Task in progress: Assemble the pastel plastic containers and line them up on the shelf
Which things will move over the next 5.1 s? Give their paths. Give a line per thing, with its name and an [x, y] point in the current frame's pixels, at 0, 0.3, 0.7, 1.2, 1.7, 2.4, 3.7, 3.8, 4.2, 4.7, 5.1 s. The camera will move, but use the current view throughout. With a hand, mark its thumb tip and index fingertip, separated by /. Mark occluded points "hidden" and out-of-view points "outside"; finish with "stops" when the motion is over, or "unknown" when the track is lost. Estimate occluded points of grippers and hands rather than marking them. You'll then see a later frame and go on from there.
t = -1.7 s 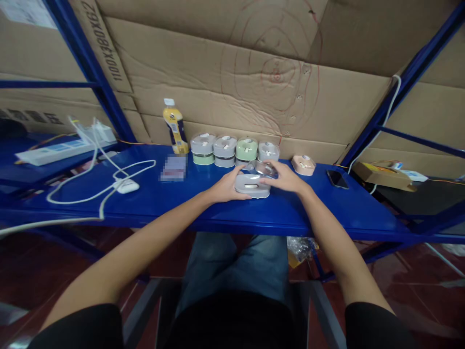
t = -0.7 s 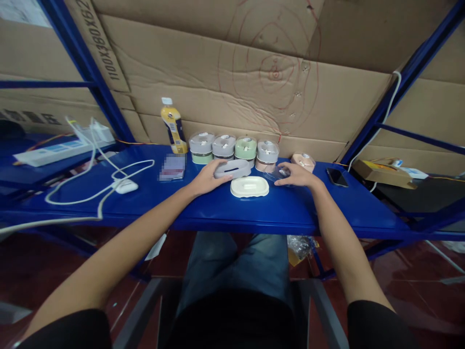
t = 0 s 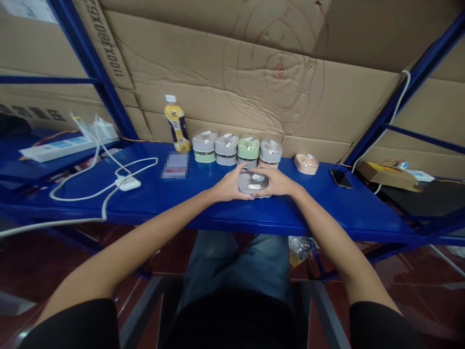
grey plastic container: [254, 183] [255, 183] [262, 185] [289, 165] [290, 161] stops
grey plastic container: [271, 150] [271, 150] [271, 150] [271, 150] [269, 149] [255, 178] [231, 169] [233, 167] [252, 180] [249, 181] [299, 141]
left hand: [253, 199]/[250, 163] [252, 200]/[250, 165] [251, 193]/[249, 168] [249, 190]/[249, 174] [250, 189]/[249, 175] [248, 191]/[246, 165] [234, 175]/[226, 160] [235, 175]/[228, 158] [251, 196]/[247, 162] [249, 197]/[244, 164] [244, 184]/[239, 162]
right hand: [252, 197]/[244, 172] [252, 195]/[245, 171] [266, 198]/[265, 174] [293, 174]/[296, 166] [261, 155]/[277, 147] [268, 191]/[258, 167] [268, 175]/[270, 160] [268, 174]/[270, 158] [252, 192]/[246, 167] [251, 198]/[243, 170] [293, 149]/[308, 136]

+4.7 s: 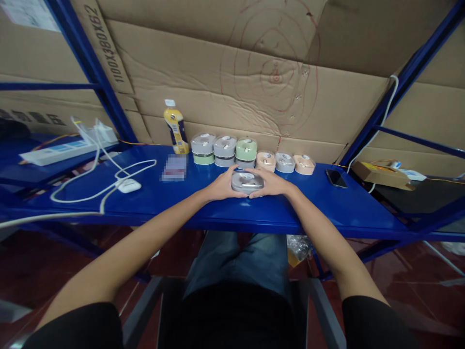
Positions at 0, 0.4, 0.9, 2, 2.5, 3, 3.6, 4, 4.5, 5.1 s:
grey plastic container: [247, 181] [295, 143] [303, 153] stops
pink plastic container: [266, 161] [266, 161] [266, 161] [251, 183] [249, 184] [234, 170] [248, 180] [250, 181] [270, 175] hidden
left hand: [247, 197]/[242, 166] [242, 184]/[237, 163] [243, 185]/[238, 165] [245, 197]/[242, 165] [246, 192]/[249, 183] [230, 175]/[227, 166] [248, 193]/[243, 163] [247, 196]/[245, 163] [241, 186]/[240, 167] [242, 186]/[242, 169]
right hand: [249, 198]/[241, 171] [289, 150]/[303, 137] [296, 153]/[317, 148] [244, 192]/[244, 165] [263, 176]/[263, 164] [266, 175]/[270, 165] [245, 190]/[240, 168] [244, 192]/[239, 170] [265, 184]/[274, 168] [244, 153]/[256, 147]

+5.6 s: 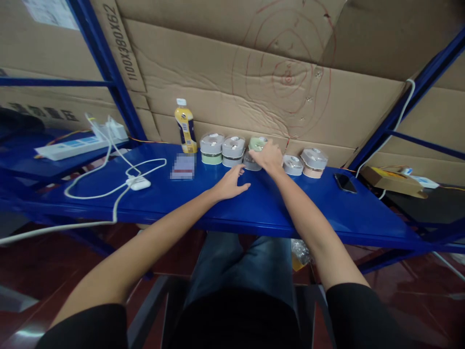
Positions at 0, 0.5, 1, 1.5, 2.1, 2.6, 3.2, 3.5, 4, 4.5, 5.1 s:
green plastic container: [258, 146] [256, 182] [255, 184] [245, 169] [256, 180] [254, 180] [293, 146] [293, 153] [297, 156] stops
grey plastic container: [251, 164] [251, 164] [251, 164] [251, 164] [251, 164] [251, 164] [251, 164] [251, 164] [256, 163] [261, 183] [259, 183]
left hand: [251, 185]/[248, 167] [252, 194]/[249, 167] [255, 196]/[252, 169] [242, 175]/[240, 172] [256, 195]/[249, 162] [254, 195]/[250, 164] [251, 185]/[246, 165] [251, 185]/[247, 168] [250, 183]/[243, 165] [252, 198]/[247, 161] [253, 193]/[251, 181]
right hand: [252, 150]/[267, 143] [266, 196]/[256, 172] [257, 177]/[259, 159] [273, 164]/[275, 157] [251, 190]/[249, 169] [251, 195]/[246, 171] [284, 151]/[299, 141] [282, 150]/[298, 148] [246, 177]/[249, 162] [247, 189]/[247, 167] [270, 177]/[270, 160]

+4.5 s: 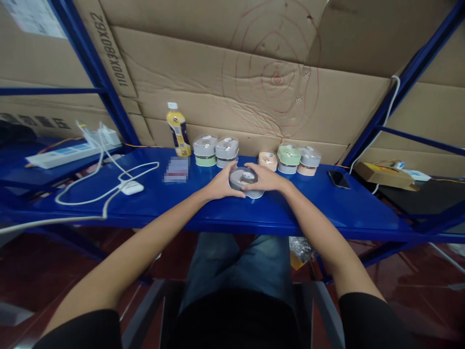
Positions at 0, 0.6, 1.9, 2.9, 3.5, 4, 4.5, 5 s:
grey plastic container: [246, 181] [246, 182] [246, 179] [250, 176] [247, 158] stops
grey plastic container: [227, 148] [227, 148] [227, 148] [227, 148] [229, 146] [230, 146] [251, 181] [252, 182]
left hand: [246, 198]/[240, 162] [247, 193]/[245, 181] [249, 195]/[241, 163] [239, 185]/[235, 166] [239, 150]/[226, 140] [240, 151]/[230, 142] [251, 193]/[257, 172] [248, 194]/[252, 179]
right hand: [241, 190]/[241, 168] [263, 176]/[263, 160] [244, 189]/[237, 169] [252, 193]/[253, 170] [251, 169]/[250, 161] [252, 168]/[256, 163] [248, 195]/[246, 165] [265, 172]/[268, 163]

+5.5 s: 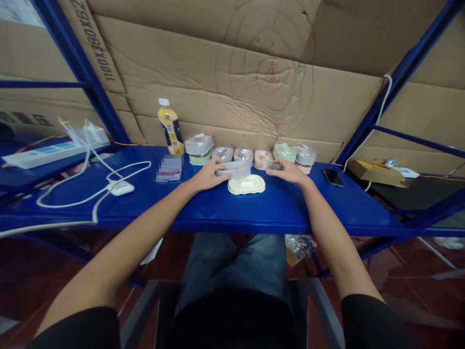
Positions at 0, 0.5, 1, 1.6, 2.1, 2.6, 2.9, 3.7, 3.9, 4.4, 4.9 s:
grey plastic container: [234, 170] [247, 178] [249, 178] [248, 148] [266, 148] stops
grey plastic container: [222, 155] [222, 155] [222, 155] [222, 155] [222, 155] [226, 156] [228, 170] [249, 183] [249, 180] [241, 174] [248, 180]
left hand: [231, 176]/[230, 173] [246, 188]/[244, 167] [246, 194]/[243, 161] [252, 159]/[239, 142] [274, 149]/[259, 144] [231, 161]/[227, 153] [231, 179]/[223, 170] [248, 195]/[248, 177] [248, 190]/[248, 183] [240, 184]/[236, 163] [250, 196]/[243, 163]
right hand: [266, 172]/[270, 165] [254, 183]/[252, 163] [244, 188]/[240, 168] [289, 141]/[278, 144] [292, 140]/[281, 149] [289, 142]/[280, 153] [282, 145]/[276, 156] [259, 173]/[261, 164] [264, 171]/[267, 164] [263, 175]/[264, 158] [244, 192]/[238, 170]

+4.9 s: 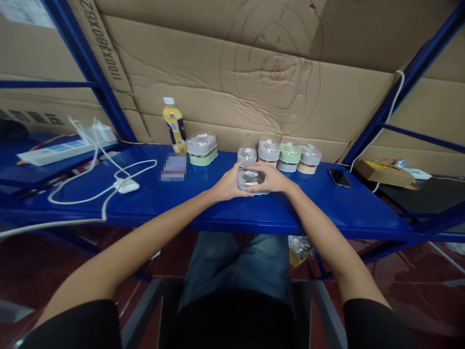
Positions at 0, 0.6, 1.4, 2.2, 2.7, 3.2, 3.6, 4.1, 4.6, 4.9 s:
grey plastic container: [252, 179] [233, 143] [248, 147] stops
grey plastic container: [201, 144] [201, 144] [199, 146] [255, 175] [254, 182] [232, 171] [252, 178] [252, 179] [247, 179] [245, 179]
left hand: [254, 195]/[247, 162] [240, 149]/[220, 138] [223, 138]/[200, 122] [253, 190]/[250, 156] [252, 193]/[254, 181] [232, 177]/[231, 171] [252, 191]/[248, 161] [253, 193]/[250, 163] [247, 192]/[245, 165] [245, 194]/[242, 167]
right hand: [248, 192]/[242, 169] [280, 145]/[272, 150] [282, 147]/[275, 158] [251, 186]/[252, 159] [265, 171]/[268, 163] [269, 173]/[273, 168] [255, 184]/[253, 164] [247, 188]/[244, 167] [241, 188]/[242, 166] [245, 195]/[243, 167]

